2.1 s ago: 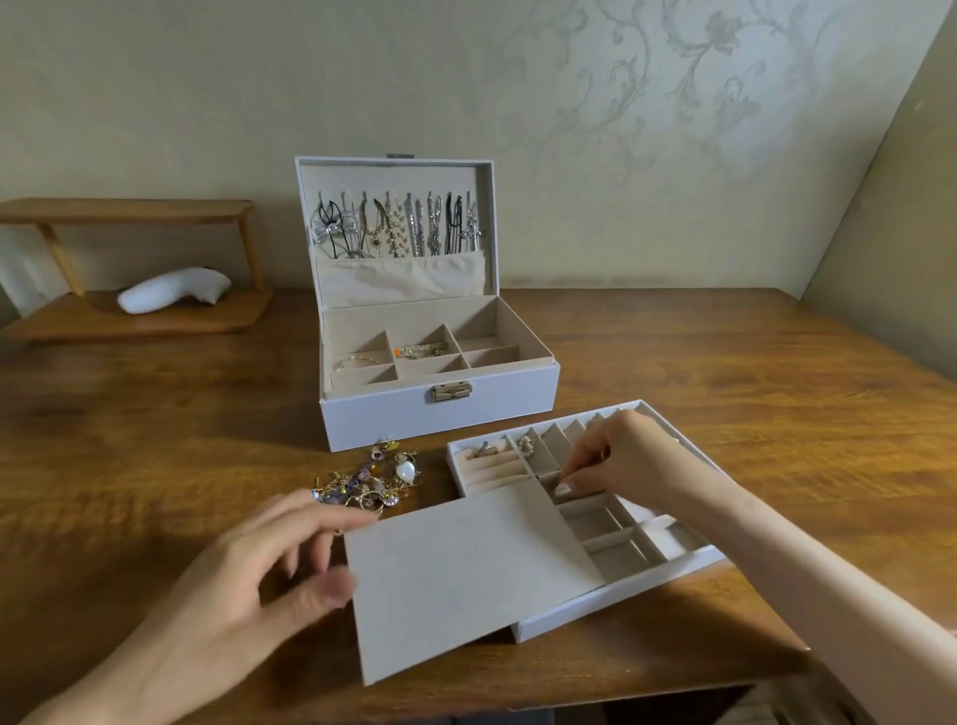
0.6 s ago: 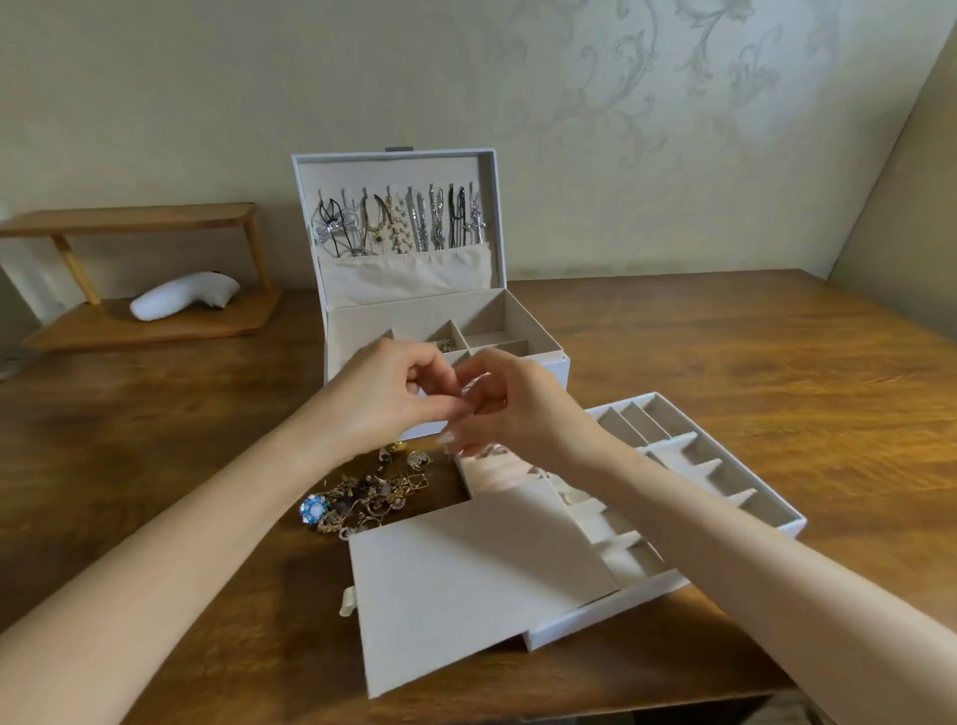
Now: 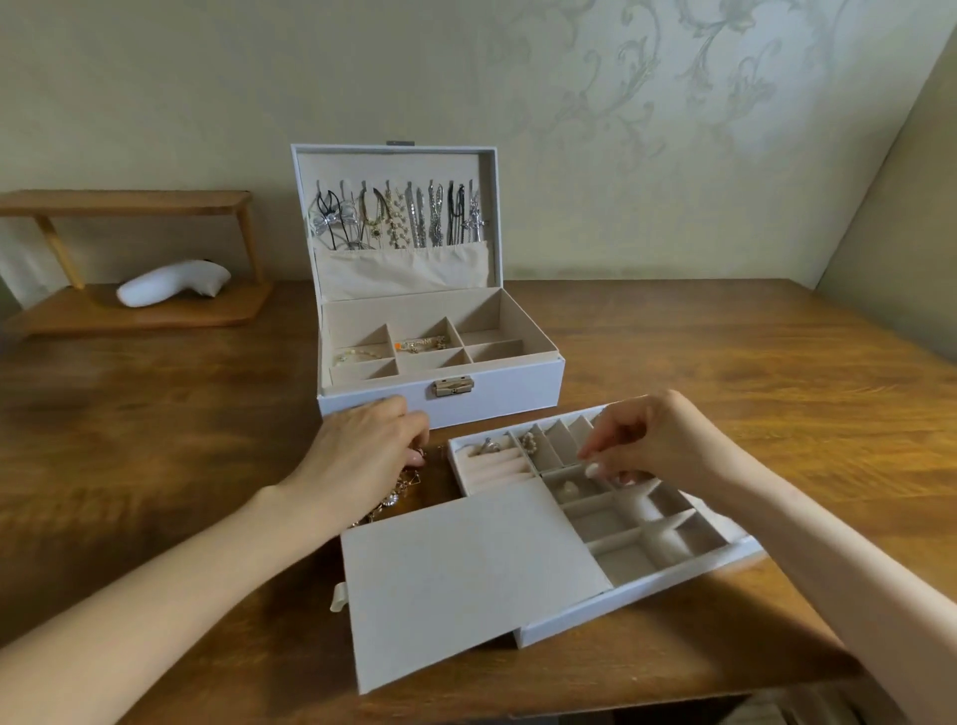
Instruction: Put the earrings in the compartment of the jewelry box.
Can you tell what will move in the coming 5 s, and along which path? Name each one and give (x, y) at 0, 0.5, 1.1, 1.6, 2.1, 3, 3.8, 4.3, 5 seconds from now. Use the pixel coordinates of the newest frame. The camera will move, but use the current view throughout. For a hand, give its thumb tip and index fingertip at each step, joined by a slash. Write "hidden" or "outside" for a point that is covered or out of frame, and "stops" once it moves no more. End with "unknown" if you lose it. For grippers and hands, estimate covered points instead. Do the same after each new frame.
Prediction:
white flower earring: (594, 471) (586, 483) stops
pale metal hoop earring: (445, 444) (471, 431) (504, 402) (508, 389) (525, 378) (521, 385) (523, 402) (527, 386) (530, 511)
left hand: (436, 438)/(436, 428) (480, 422)/(475, 421) (495, 403)/(499, 397) (505, 400)/(503, 388) (514, 420)/(509, 397) (494, 389)/(508, 379) (429, 451)/(424, 449) (533, 403)/(519, 388) (533, 536)/(538, 498)
right hand: (590, 475)/(586, 464) (581, 479)/(572, 478) (508, 415)/(507, 393) (514, 398)/(520, 399) (526, 384)/(546, 384) (534, 392)/(508, 372) (530, 410)/(509, 398) (537, 387)/(531, 393) (540, 480)/(537, 466)

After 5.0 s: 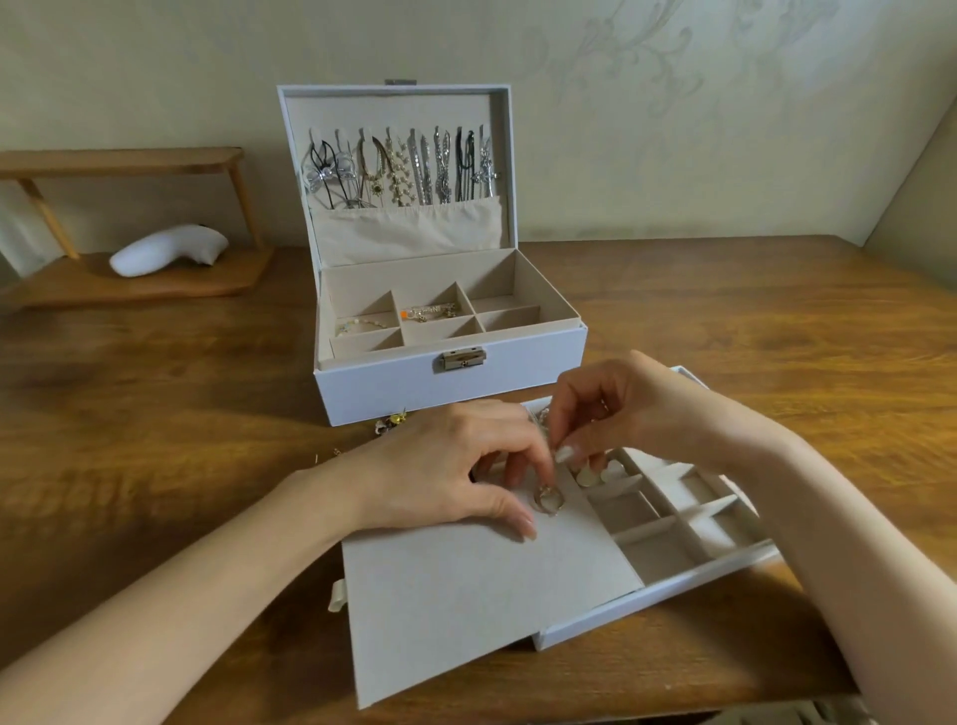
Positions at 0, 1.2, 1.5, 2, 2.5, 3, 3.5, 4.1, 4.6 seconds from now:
pale metal hoop earring: (550, 498) (664, 451) (647, 459) (650, 470) stops
gold earring: hidden hidden hidden hidden (432, 399) (512, 389) (604, 403) (716, 445) (694, 439)
left hand: (553, 526)/(559, 484) (398, 372)/(409, 373) (353, 431)/(346, 431) (409, 450)/(401, 450) (430, 393)/(448, 385) (520, 375)/(501, 367) (583, 410)/(588, 388) (330, 398)/(343, 394) (436, 386)/(424, 383)
right hand: (560, 461)/(557, 446) (667, 443)/(659, 451) (643, 442)/(651, 452) (585, 406)/(601, 413) (444, 424)/(451, 389) (510, 396)/(510, 377) (606, 423)/(595, 391) (731, 450)/(715, 446) (708, 451)/(699, 447)

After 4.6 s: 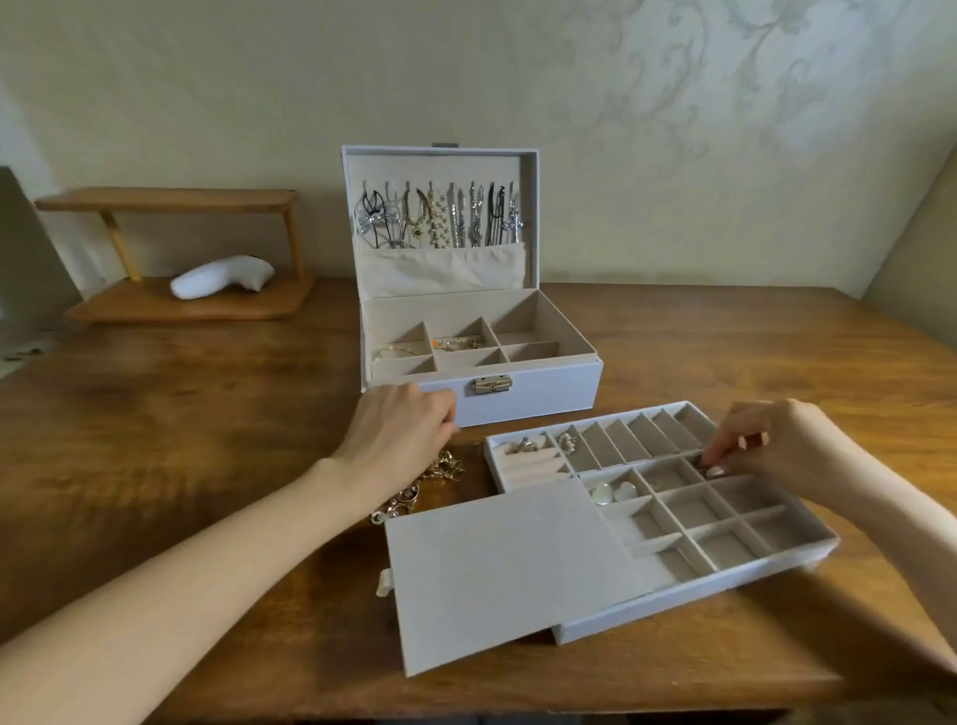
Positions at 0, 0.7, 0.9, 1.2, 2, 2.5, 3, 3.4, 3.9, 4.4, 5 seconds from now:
gold earring: (701, 465) (718, 478) stops
gold earring: hidden hidden hidden hidden (582, 405) (590, 406) (751, 443) (738, 482) stops
small yellow-green earring: hidden hidden hidden hidden hidden hidden hidden hidden hidden (449, 456) (640, 396)
left hand: (468, 408)/(456, 406) (390, 446)/(415, 443) (428, 419)/(442, 421) (398, 425)/(414, 436) (568, 409)/(572, 405) (588, 408)/(576, 409) (517, 407)/(540, 399) (419, 420)/(442, 417) (394, 443)/(397, 435) (381, 418)/(397, 399) (465, 519)/(452, 507)
right hand: (715, 480)/(706, 474) (717, 441)/(709, 437) (717, 451)/(719, 450) (737, 465)/(734, 464) (592, 425)/(582, 403) (597, 418)/(594, 411) (744, 452)/(740, 438) (739, 483)/(724, 486) (525, 434)/(521, 429) (438, 442)/(438, 432) (630, 406)/(644, 407)

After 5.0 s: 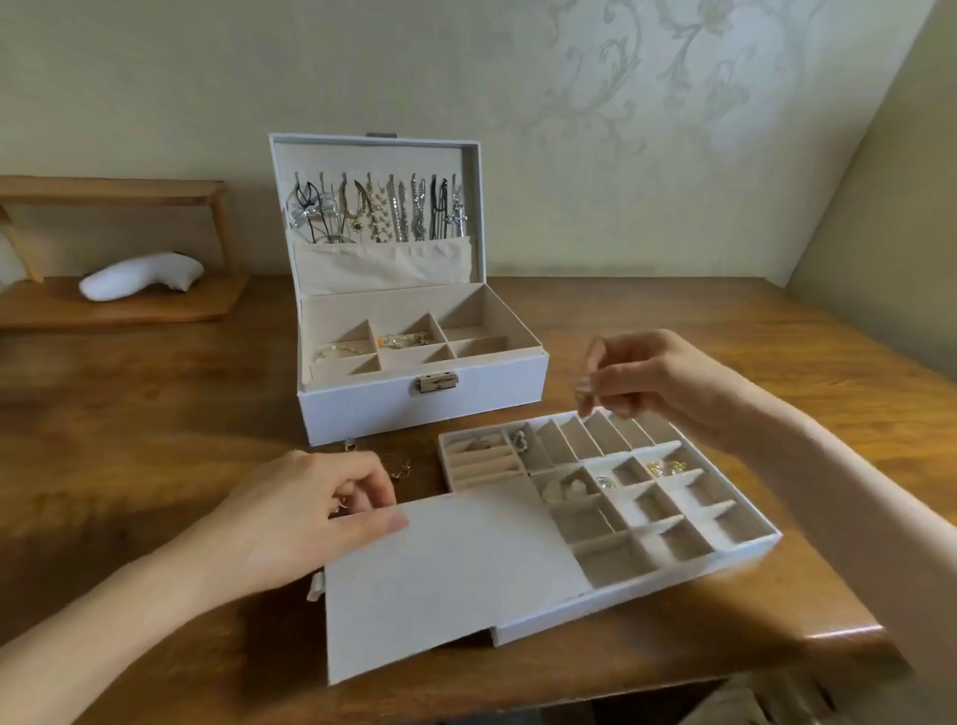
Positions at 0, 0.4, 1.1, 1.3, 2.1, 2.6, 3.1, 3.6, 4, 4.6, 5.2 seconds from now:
small yellow-green earring: (583, 389) (576, 525) stops
small silver earring: hidden hidden hidden hidden (362, 434) (374, 382) (432, 398) (502, 390) (598, 411) (627, 508) (638, 515)
left hand: (409, 525)/(398, 512) (417, 519)/(409, 508) (316, 455)/(325, 457) (303, 446)/(301, 444) (321, 415)/(327, 415) (375, 393)/(375, 374) (434, 399)/(431, 374) (405, 399)/(419, 389) (413, 422)/(427, 418) (359, 436)/(375, 426) (350, 432)/(367, 425)
right hand: (574, 399)/(587, 399) (568, 515)/(577, 520) (612, 477)/(612, 474) (542, 472)/(537, 472) (349, 407)/(344, 413) (378, 382)/(375, 390) (448, 403)/(426, 399) (503, 389)/(501, 381) (598, 414)/(589, 401) (628, 505)/(612, 496) (653, 465)/(635, 452)

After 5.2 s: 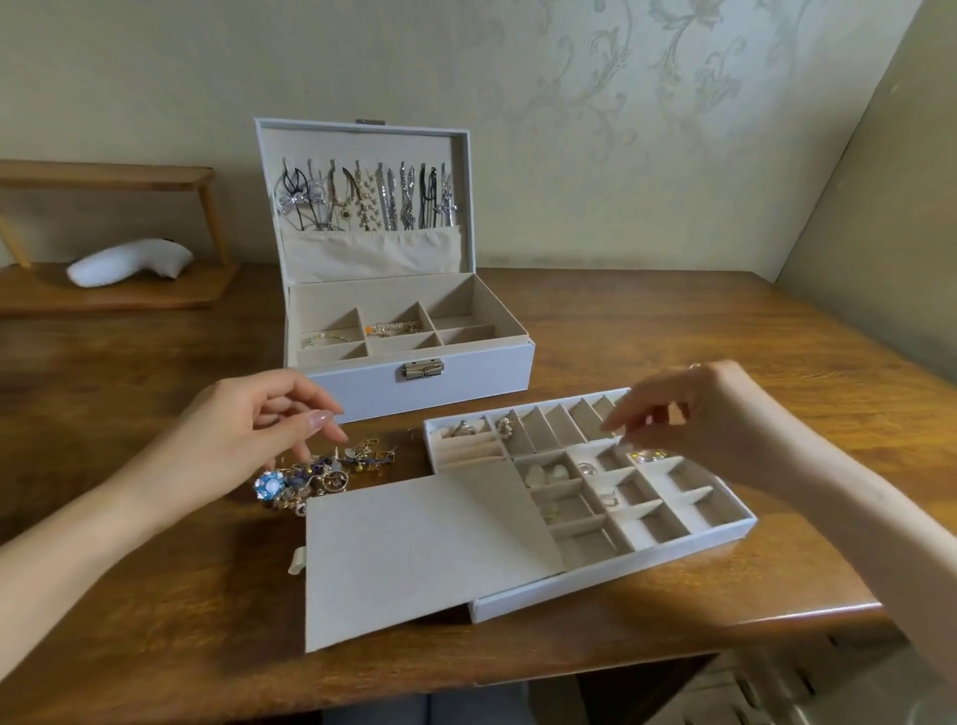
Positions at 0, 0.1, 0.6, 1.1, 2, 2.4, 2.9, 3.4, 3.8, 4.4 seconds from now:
dark dangling earring: hidden hidden (342, 456) (326, 414) (345, 392) (467, 388) (555, 404) (557, 408) (554, 409) (537, 414)
left hand: (324, 416)/(341, 409) (327, 409)/(340, 399) (283, 431)/(290, 428) (325, 425)/(330, 399) (353, 387)/(361, 389) (464, 386)/(463, 379) (557, 409)/(559, 396) (550, 370)/(556, 368) (477, 363)/(473, 365) (479, 366)/(478, 371)
right hand: (622, 449)/(605, 435) (586, 423)/(566, 411) (330, 435)/(328, 429) (342, 405)/(344, 414) (351, 386)/(351, 380) (472, 383)/(465, 375) (576, 387)/(570, 385) (569, 399)/(564, 396) (570, 394)/(567, 392) (547, 395)/(549, 399)

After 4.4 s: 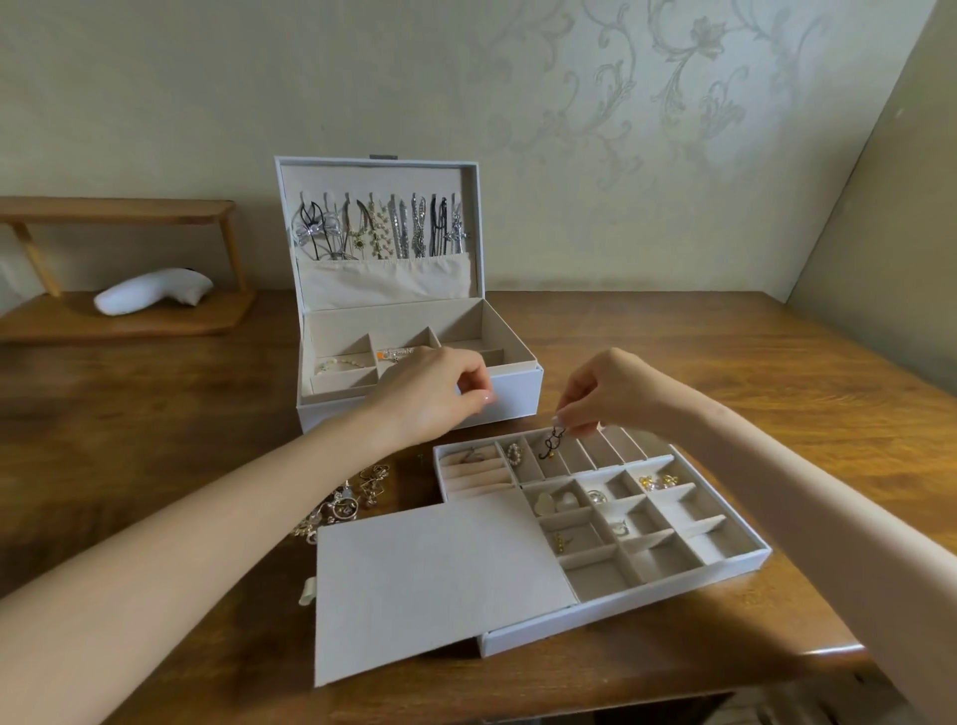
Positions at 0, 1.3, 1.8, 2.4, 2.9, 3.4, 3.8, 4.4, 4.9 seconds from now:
dark dangling earring: hidden (330, 496) (330, 496) (330, 496) (330, 496) (322, 504) (331, 489) (334, 411) (402, 396)
left hand: (492, 393)/(491, 398) (430, 393)/(430, 398) (470, 403)/(470, 409) (542, 431)/(525, 446) (375, 390)/(372, 395) (300, 410)/(322, 416) (321, 456)/(322, 456) (343, 413)/(337, 409) (410, 380)/(414, 373)
right hand: (560, 421)/(562, 426) (551, 431)/(551, 430) (552, 426)/(581, 447) (545, 433)/(559, 440) (463, 408)/(469, 420) (320, 494)/(315, 484) (346, 471)/(342, 473) (367, 421)/(381, 413) (427, 420)/(429, 381)

